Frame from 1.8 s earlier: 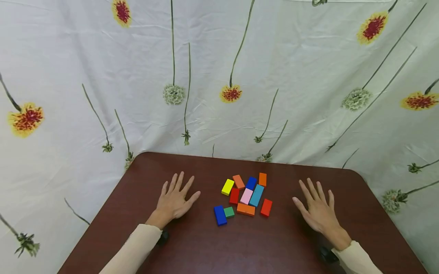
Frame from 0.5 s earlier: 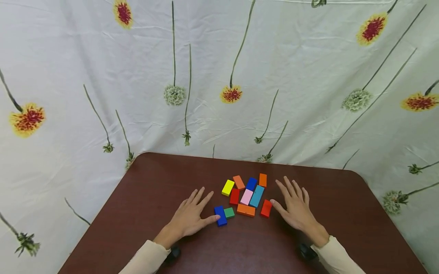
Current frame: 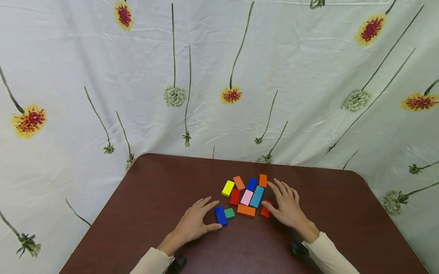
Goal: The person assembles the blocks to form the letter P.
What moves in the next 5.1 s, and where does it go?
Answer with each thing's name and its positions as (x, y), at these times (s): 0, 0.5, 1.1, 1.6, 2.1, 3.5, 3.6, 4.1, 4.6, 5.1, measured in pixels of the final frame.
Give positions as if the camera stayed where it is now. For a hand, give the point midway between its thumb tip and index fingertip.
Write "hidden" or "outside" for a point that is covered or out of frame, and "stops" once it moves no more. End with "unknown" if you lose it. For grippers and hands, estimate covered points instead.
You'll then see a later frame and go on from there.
long light blue block: (257, 196) (257, 196) (256, 197) (258, 196) (258, 198) (236, 233) (233, 239) (222, 257) (218, 257) (218, 255)
right hand: (256, 192) (249, 195) (246, 198) (248, 198) (248, 199) (227, 234) (223, 239) (213, 256) stops

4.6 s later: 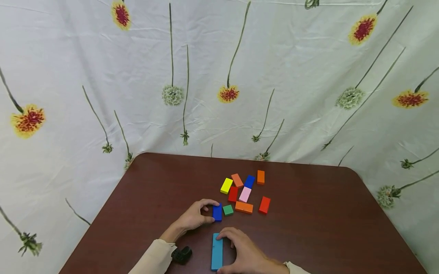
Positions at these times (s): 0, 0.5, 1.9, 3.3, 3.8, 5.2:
dark blue block: (217, 213) (217, 213) (216, 213) (217, 222) stops
left hand: (209, 213) (208, 212) (207, 213) (208, 220) (208, 221) (208, 236)
right hand: (207, 254) (210, 252) (207, 253) (207, 252) (207, 252) (223, 228)

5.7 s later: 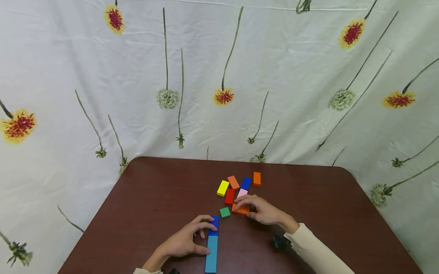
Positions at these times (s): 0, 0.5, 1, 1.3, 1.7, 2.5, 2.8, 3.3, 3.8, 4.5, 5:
long orange block: (240, 209) (240, 220) (239, 223) (239, 223) (239, 222) (226, 202) (219, 202) (213, 202) (214, 207) stops
right hand: (233, 211) (232, 222) (233, 227) (233, 227) (231, 224) (217, 206) (211, 204) (205, 205) stops

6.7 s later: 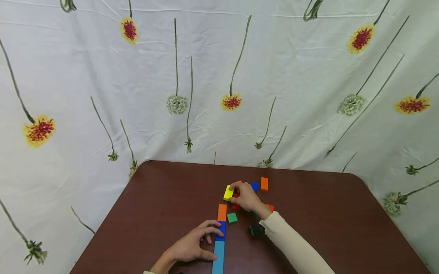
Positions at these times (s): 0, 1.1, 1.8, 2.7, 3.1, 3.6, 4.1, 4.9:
right hand: (220, 194) (216, 197) (215, 198) (216, 198) (216, 198) (216, 198) (223, 200) (229, 202)

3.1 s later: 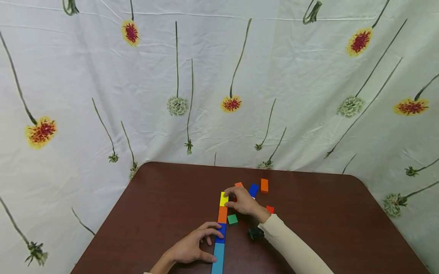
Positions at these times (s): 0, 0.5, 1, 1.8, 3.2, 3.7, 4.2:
red block: (236, 202) (236, 202) (236, 202) (238, 201) (228, 184) (222, 182) (222, 181)
right hand: (216, 200) (216, 200) (223, 201) (229, 203) (220, 183) (214, 182) (213, 183)

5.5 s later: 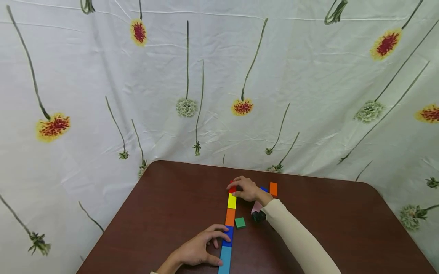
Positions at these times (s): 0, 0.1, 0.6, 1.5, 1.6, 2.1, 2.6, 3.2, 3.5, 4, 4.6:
right hand: (222, 191) (222, 191) (222, 193) (224, 187) (227, 187) (239, 187) (242, 188) (241, 188) stops

